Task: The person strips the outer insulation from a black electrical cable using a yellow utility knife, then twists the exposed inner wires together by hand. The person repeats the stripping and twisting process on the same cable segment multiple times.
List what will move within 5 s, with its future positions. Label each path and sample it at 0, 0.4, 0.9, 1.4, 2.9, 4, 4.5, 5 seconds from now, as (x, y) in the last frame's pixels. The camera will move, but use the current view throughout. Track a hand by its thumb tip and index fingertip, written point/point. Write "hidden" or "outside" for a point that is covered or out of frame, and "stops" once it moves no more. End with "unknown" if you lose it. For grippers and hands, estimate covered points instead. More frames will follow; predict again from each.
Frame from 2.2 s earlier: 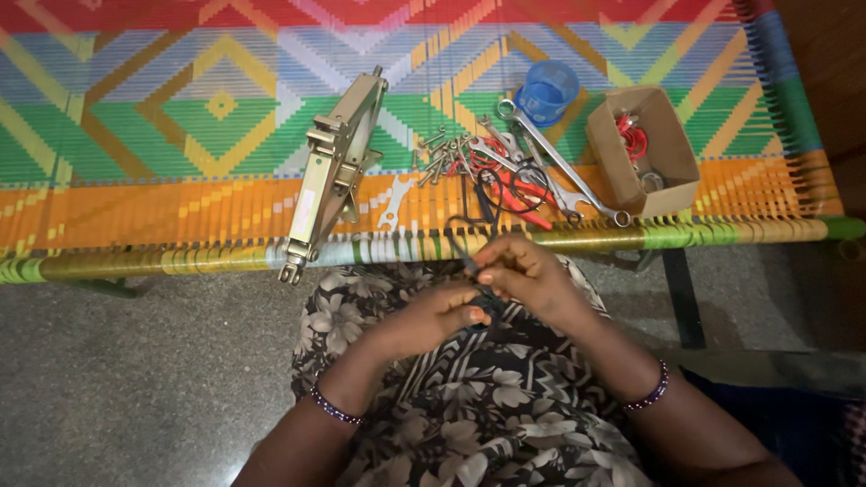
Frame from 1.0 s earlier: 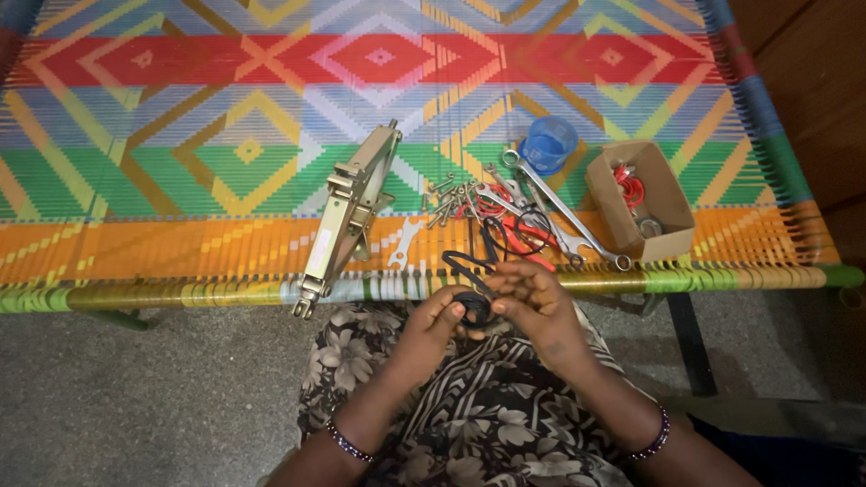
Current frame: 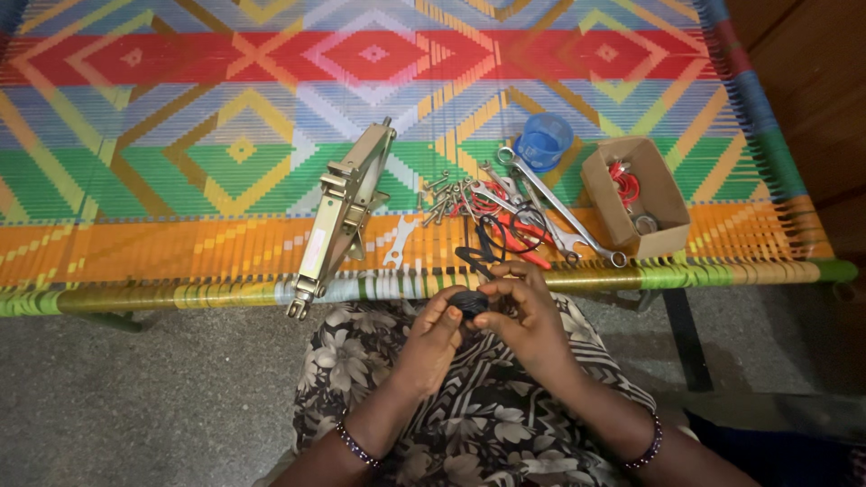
left hand: (454, 308)/(470, 292) (466, 314)/(479, 299) (458, 306)/(468, 298) (447, 305)/(461, 296) (462, 307)/(469, 298) (464, 309)/(471, 310) (461, 312)/(444, 304) (465, 321)/(465, 274)
right hand: (483, 319)/(486, 292) (487, 314)/(494, 297) (488, 314)/(483, 295) (478, 320)/(481, 301) (500, 300)/(497, 264) (475, 316)/(468, 286) (491, 299)/(481, 272) (480, 311)/(487, 285)

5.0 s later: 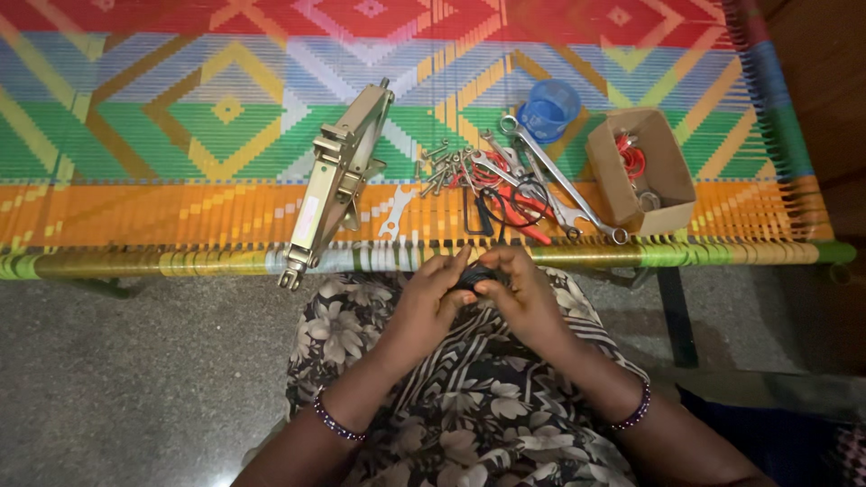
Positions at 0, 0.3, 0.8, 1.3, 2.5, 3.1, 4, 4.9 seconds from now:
coiled black AV cable with colored plugs: (475, 277) (470, 273) (466, 280) (460, 280) (463, 272) (471, 276) (438, 255) (450, 263)
left hand: (466, 296)/(468, 247) (462, 287)/(466, 258) (459, 284)/(459, 267) (449, 276)/(458, 262) (455, 272)/(460, 265) (457, 283)/(461, 270) (429, 257)/(435, 255) (443, 270)/(445, 263)
right hand: (481, 286)/(489, 258) (480, 281)/(486, 249) (494, 268)/(485, 238) (481, 298)/(467, 259) (489, 282)/(498, 260) (489, 277)/(489, 261) (467, 295)/(463, 277) (507, 271)/(496, 246)

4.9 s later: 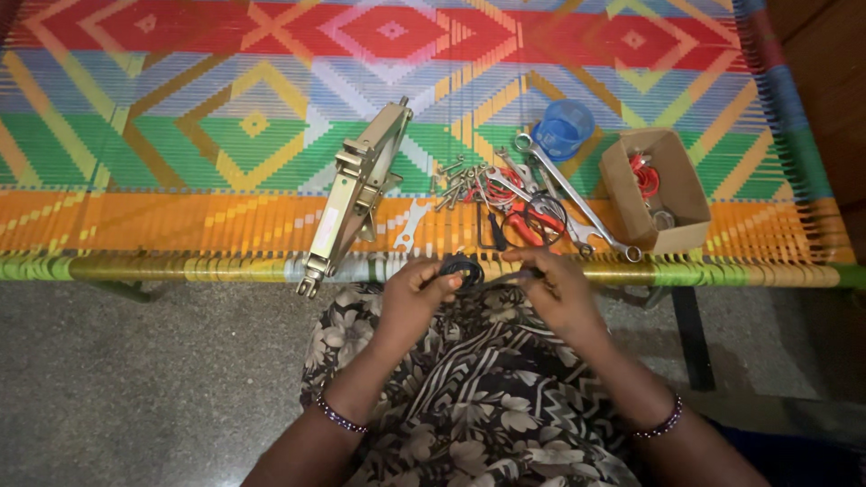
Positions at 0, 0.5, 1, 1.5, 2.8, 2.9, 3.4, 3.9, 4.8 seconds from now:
coiled black AV cable with colored plugs: (461, 272) (471, 284) (472, 280) (471, 285) (476, 295) (479, 292) (477, 290) (475, 291) (453, 272)
left hand: (455, 279)/(457, 272) (461, 293)/(466, 282) (458, 281)/(467, 279) (460, 286)/(466, 288) (458, 284)/(470, 298) (459, 285)/(473, 296) (455, 284)/(469, 288) (466, 300)/(478, 288) (428, 264)/(449, 270)
right hand: (517, 281)/(507, 256) (498, 292)/(499, 281) (503, 290)/(505, 275) (550, 264)/(533, 254) (497, 299)/(496, 289) (498, 296)/(496, 288) (494, 292)/(499, 292) (496, 293)/(498, 296) (510, 305)/(502, 286)

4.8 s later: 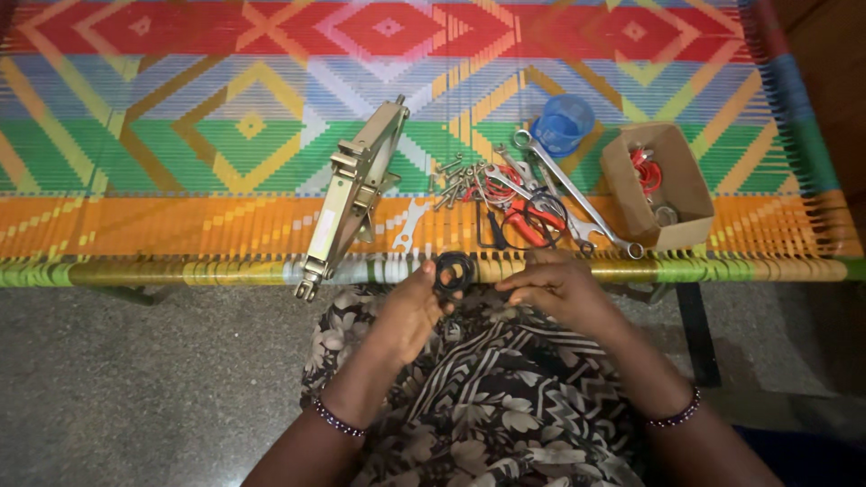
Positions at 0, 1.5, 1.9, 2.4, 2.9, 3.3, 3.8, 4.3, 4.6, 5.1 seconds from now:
coiled black AV cable with colored plugs: (455, 271) (487, 304) (487, 307) (485, 299) (490, 265) (474, 299) (464, 286) (476, 288) (484, 284) (482, 281)
left hand: (429, 262)/(451, 268) (490, 315)/(485, 311) (493, 339)/(486, 319) (481, 319)/(480, 304) (477, 319)/(496, 271) (455, 300)/(469, 265) (451, 291)/(450, 269) (465, 291)/(457, 276) (474, 291)/(479, 277) (471, 286)/(483, 273)
right hand: (512, 303)/(504, 284) (499, 302)/(476, 285) (503, 306)/(478, 273) (497, 298)/(498, 288) (501, 291)/(501, 280) (498, 291)/(505, 290) (479, 310)/(484, 297) (483, 310)/(482, 276) (502, 289)/(494, 264) (496, 288)/(491, 261)

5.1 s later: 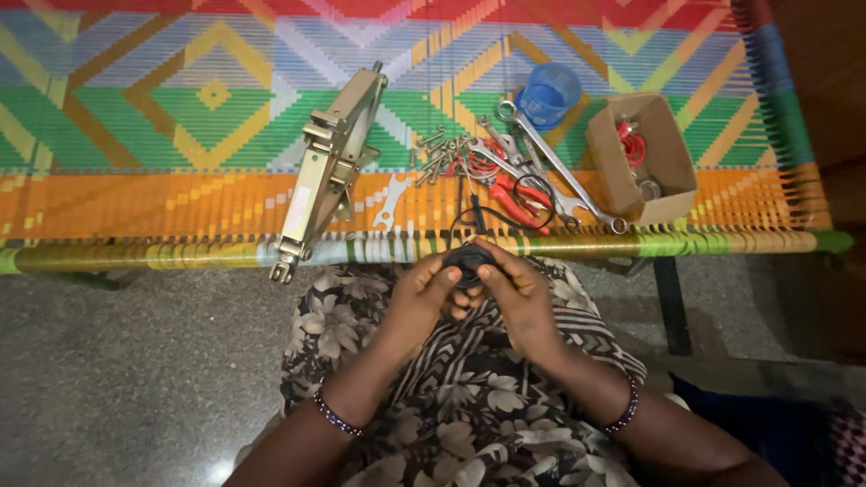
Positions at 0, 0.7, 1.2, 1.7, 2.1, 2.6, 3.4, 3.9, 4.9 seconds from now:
coiled black AV cable with colored plugs: (468, 264) (420, 241) (367, 208) (412, 233) (428, 246) (357, 218) (391, 235) (406, 235) (446, 318)
left hand: (457, 270)/(469, 256) (400, 241)/(419, 235) (352, 215)/(360, 204) (397, 232)/(413, 231) (417, 240)/(414, 243) (342, 217)/(342, 215) (368, 225)/(372, 218) (394, 227)/(395, 238) (447, 289)/(448, 302)
right hand: (482, 271)/(477, 243) (435, 336)/(434, 267) (598, 273)/(583, 246) (522, 263)/(511, 245) (468, 293)/(464, 273) (599, 265)/(595, 244) (695, 100)/(665, 73) (415, 301)/(431, 274) (470, 342)/(445, 314)

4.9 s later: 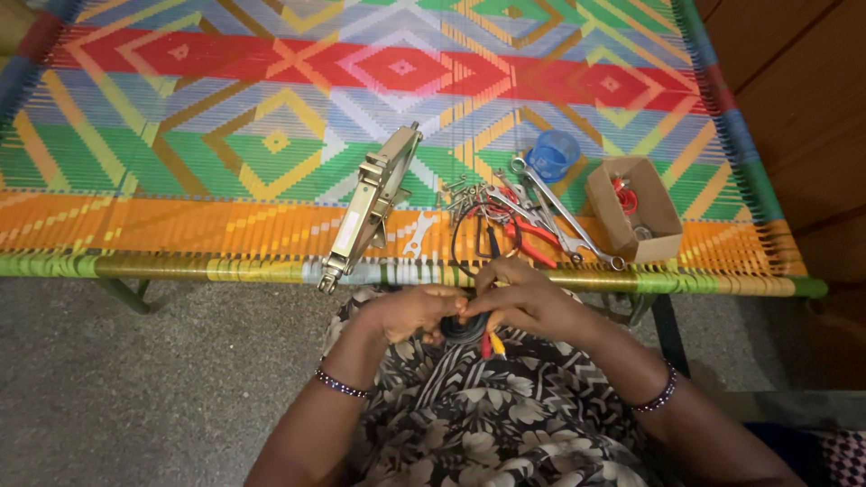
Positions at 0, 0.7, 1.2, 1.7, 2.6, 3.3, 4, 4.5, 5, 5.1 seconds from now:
coiled black AV cable with colored plugs: (464, 322) (475, 305) (479, 272) (470, 269) (467, 286) (466, 273) (468, 285) (469, 281) (471, 261) (474, 261)
left hand: (463, 302)/(464, 316) (476, 288)/(487, 311) (478, 285)/(475, 259) (464, 273)/(466, 257) (469, 294)/(458, 271) (458, 265)/(462, 273) (477, 287)/(463, 253) (464, 287)/(455, 277) (463, 265)/(462, 256) (465, 262)/(466, 253)
right hand: (487, 333)/(466, 310) (488, 307)/(477, 286) (492, 274)/(488, 269) (487, 272)/(481, 249) (476, 291)/(465, 263) (485, 281)/(474, 251) (485, 286)/(463, 262) (471, 281)/(472, 262) (480, 275)/(477, 244) (482, 274)/(480, 250)

